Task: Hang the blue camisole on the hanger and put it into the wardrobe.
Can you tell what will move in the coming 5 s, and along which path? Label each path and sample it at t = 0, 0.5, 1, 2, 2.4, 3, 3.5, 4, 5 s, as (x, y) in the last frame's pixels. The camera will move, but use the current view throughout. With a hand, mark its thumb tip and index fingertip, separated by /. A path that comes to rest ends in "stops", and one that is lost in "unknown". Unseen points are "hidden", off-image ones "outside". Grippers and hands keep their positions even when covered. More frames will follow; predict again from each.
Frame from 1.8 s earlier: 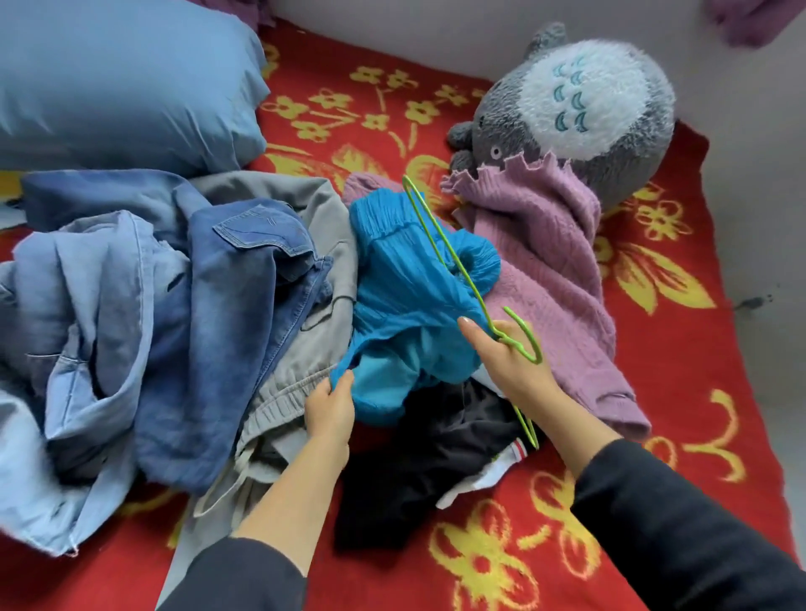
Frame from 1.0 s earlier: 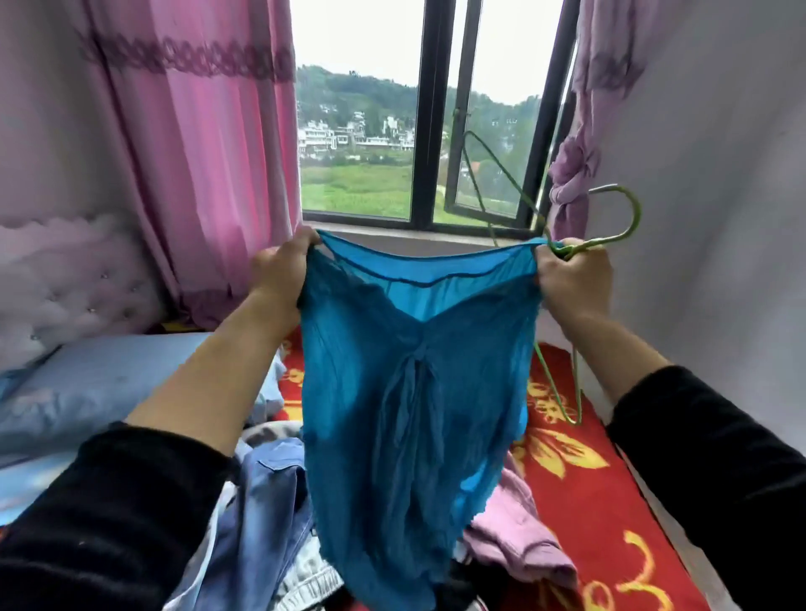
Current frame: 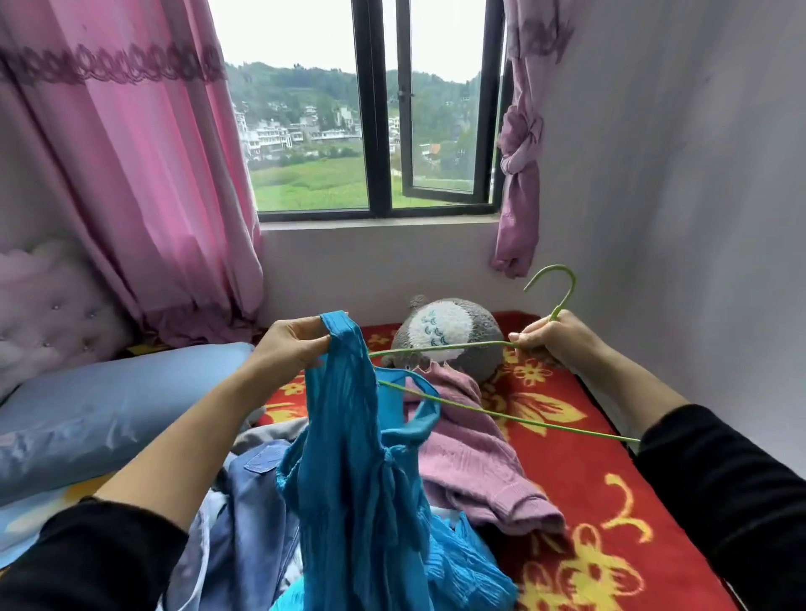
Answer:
blue camisole: (365, 485) (380, 527) (368, 541) (378, 534) (354, 524) outside hidden hidden hidden
green wire hanger: (516, 372) (403, 381) (374, 392) (322, 414) (289, 384) outside hidden hidden hidden
left hand: (357, 335)/(359, 323) (360, 375)/(359, 354) (353, 378)/(343, 388) (292, 393)/(288, 403) (231, 377)/(236, 365) outside unknown
right hand: (509, 340)/(519, 358) (384, 355)/(385, 348) (420, 452)/(463, 426) (418, 383)/(432, 400) (395, 363)/(398, 385) (163, 218)/(148, 229) unknown

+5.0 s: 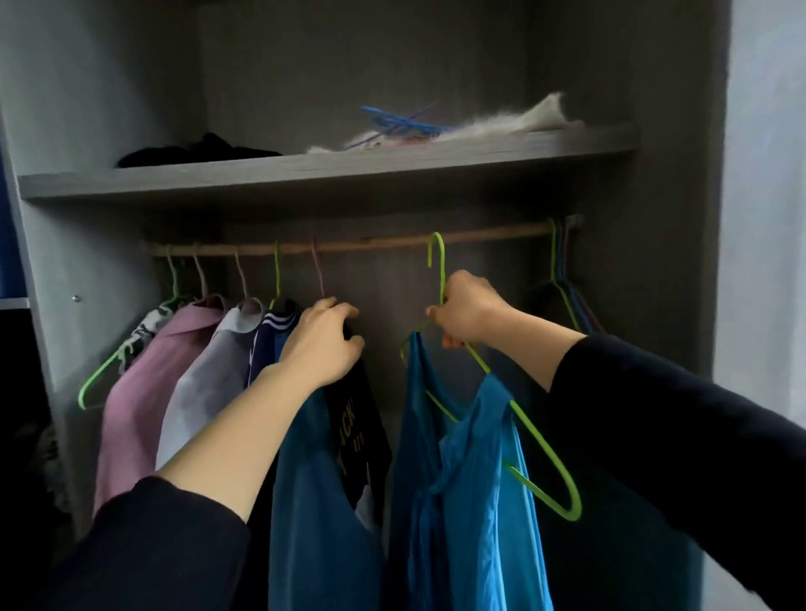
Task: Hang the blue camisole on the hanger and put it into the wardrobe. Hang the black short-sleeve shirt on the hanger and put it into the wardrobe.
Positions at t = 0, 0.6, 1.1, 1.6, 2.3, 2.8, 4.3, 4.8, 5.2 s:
blue camisole: (463, 498) (380, 391) (375, 395) (375, 395) (375, 395) (375, 395) hidden hidden hidden
green wire hanger: (466, 372) (345, 302) (340, 313) (340, 313) (340, 313) (340, 313) hidden hidden hidden
green wire hanger: (560, 296) (560, 296) (560, 296) (545, 314) (526, 313) (559, 406) hidden hidden hidden
left hand: (360, 334)/(355, 305) (333, 264)/(334, 229) (336, 256)/(335, 235) (423, 249)/(429, 223) (422, 257)/(427, 226) (456, 279)/(453, 252) unknown
right hand: (429, 306)/(441, 316) (370, 272)/(372, 271) (366, 284)/(367, 285) (517, 288)/(523, 268) (494, 267)/(503, 271) (527, 318)/(522, 328) unknown

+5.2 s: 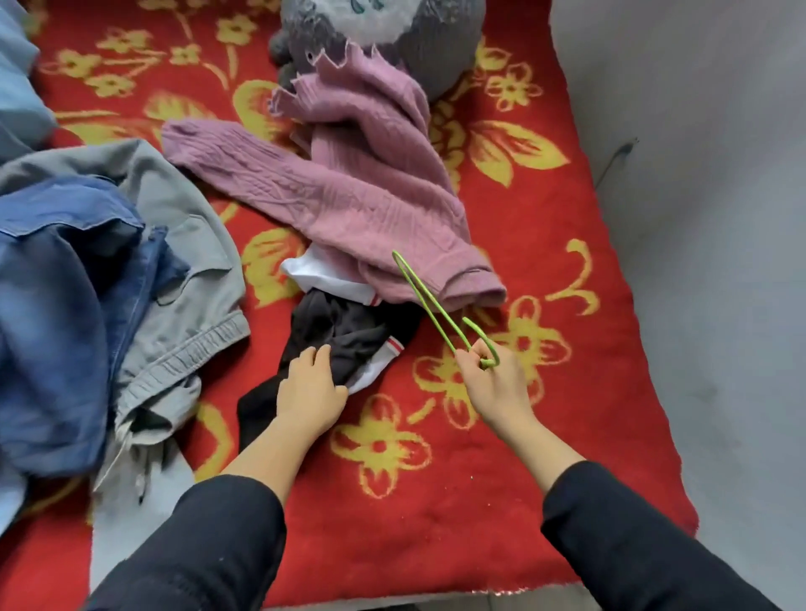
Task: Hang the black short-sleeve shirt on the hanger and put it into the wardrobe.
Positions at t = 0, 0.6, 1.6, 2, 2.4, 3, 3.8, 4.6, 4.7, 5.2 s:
green wire hanger: (456, 334) (428, 369) hidden outside (645, 261) hidden outside hidden hidden hidden
black short-sleeve jersey shirt: (334, 346) (362, 387) (480, 291) (504, 304) (418, 319) (461, 285) (441, 323) (413, 344) (424, 341) (444, 352)
left hand: (338, 382)/(323, 340) (337, 426)/(343, 414) (298, 391)/(277, 311) (2, 125)/outside unknown
right hand: (463, 355)/(482, 372) (405, 354)/(420, 400) unknown

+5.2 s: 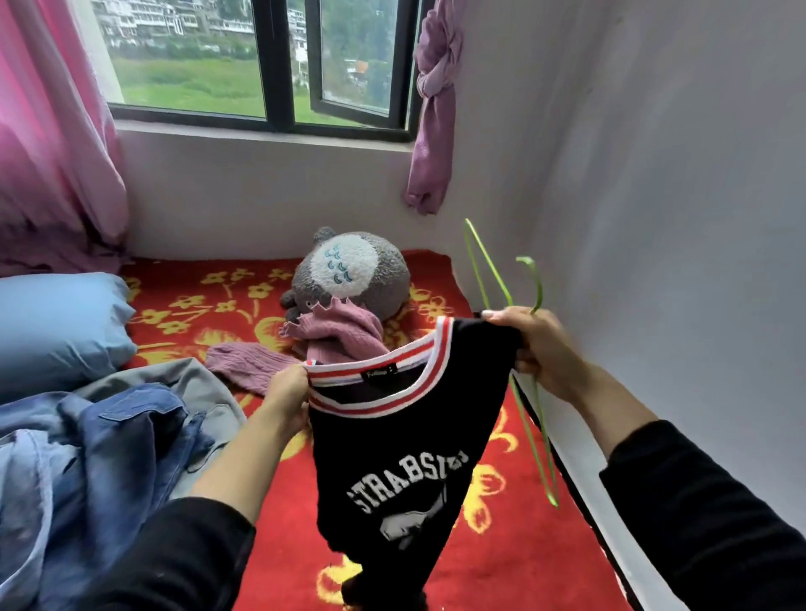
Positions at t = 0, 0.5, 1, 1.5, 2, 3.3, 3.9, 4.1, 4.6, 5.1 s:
green wire hanger: (516, 346) (458, 302) (376, 269) (285, 326) (221, 300) hidden hidden hidden hidden hidden
black short-sleeve jersey shirt: (397, 460) (357, 470) (298, 457) (263, 457) (244, 488) hidden hidden hidden hidden hidden
left hand: (315, 376)/(324, 368) (338, 302)/(345, 304) (296, 279)/(301, 284) (103, 276)/(107, 283) outside unknown
right hand: (487, 316)/(510, 330) (511, 263)/(471, 265) (419, 253)/(421, 285) (331, 310)/(340, 344) (232, 255)/(256, 289) unknown

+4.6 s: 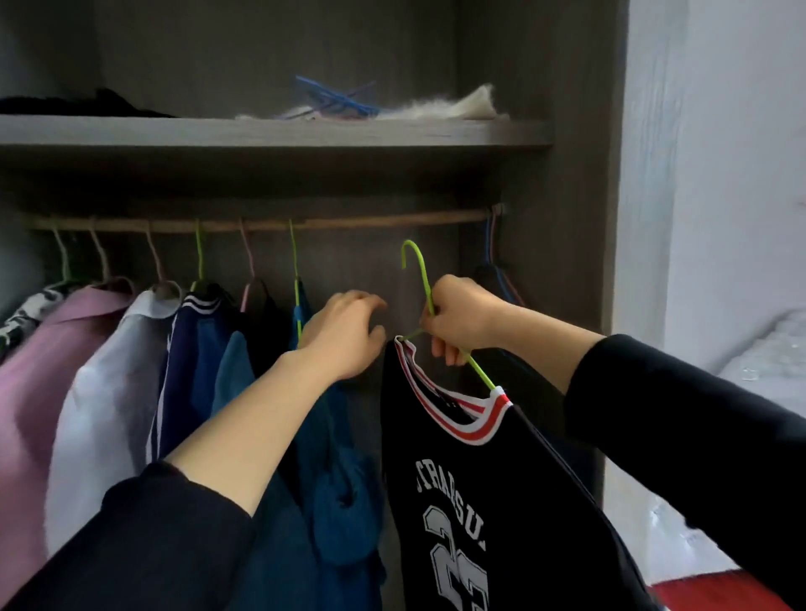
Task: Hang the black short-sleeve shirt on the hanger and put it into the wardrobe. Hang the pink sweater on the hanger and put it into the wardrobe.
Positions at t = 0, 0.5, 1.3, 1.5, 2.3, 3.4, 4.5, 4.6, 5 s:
green wire hanger: (453, 353) (346, 251) (313, 265) (313, 265) (313, 265) hidden hidden hidden hidden
black short-sleeve jersey shirt: (491, 510) (373, 360) (337, 348) (337, 348) (337, 348) hidden hidden hidden hidden
blue wire hanger: (497, 277) (497, 277) (497, 277) (497, 277) (464, 274) outside hidden hidden hidden
left hand: (383, 321)/(384, 296) (320, 239)/(318, 203) (323, 230)/(319, 203) (369, 227)/(368, 198) (381, 238)/(380, 207) (686, 358)/(699, 299) unknown
right hand: (429, 319)/(435, 334) (371, 242)/(371, 247) (350, 255)/(360, 267) (417, 260)/(423, 258) (458, 244)/(464, 246) outside unknown

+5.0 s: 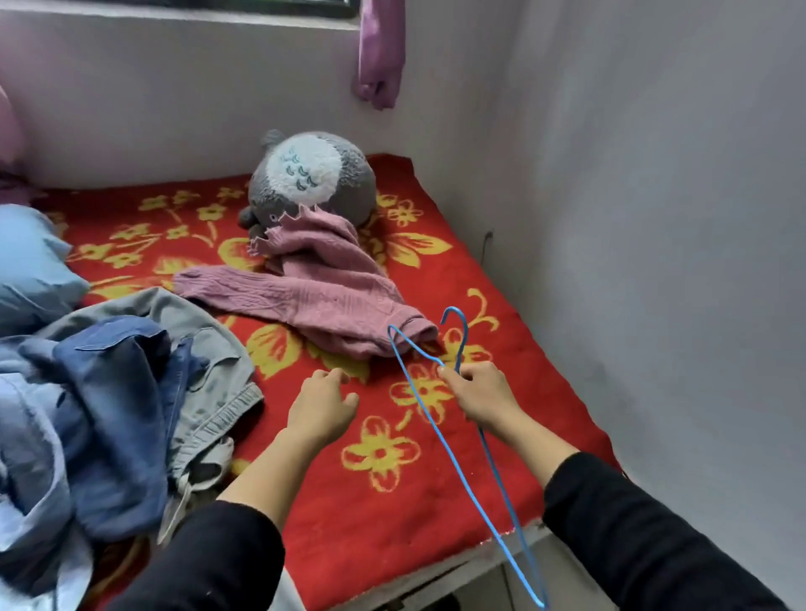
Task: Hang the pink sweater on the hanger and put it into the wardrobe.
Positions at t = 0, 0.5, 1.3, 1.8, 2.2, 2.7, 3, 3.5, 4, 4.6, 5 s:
blue wire hanger: (466, 428) (464, 360) (456, 338) (355, 230) (349, 225) (465, 131) (482, 205) (422, 45) (340, 142) (364, 136) (409, 202)
pink knit sweater: (321, 287) (321, 287) (344, 271) (319, 284) (306, 291) (362, 218) (378, 297) (375, 343) (342, 295) (340, 268) (368, 281)
left hand: (351, 393)/(345, 378) (395, 356)/(385, 348) (362, 299)/(365, 292) (311, 200)/(303, 165) (272, 287)/(268, 294) (258, 20)/(268, 25) (349, 153)/(347, 154) (352, 214)/(360, 213) (246, 117)/(272, 108) (175, 91)/(187, 94) (233, 170)/(230, 177)
right hand: (440, 369)/(467, 394) (464, 332)/(475, 347) (451, 317)/(437, 313) (330, 255)/(299, 222) (290, 217)/(286, 197) (421, 80)/(446, 82) (481, 122)/(463, 123) outside/(504, 43) (404, 131)/(419, 162) (413, 117)/(421, 148) (426, 174)/(440, 183)

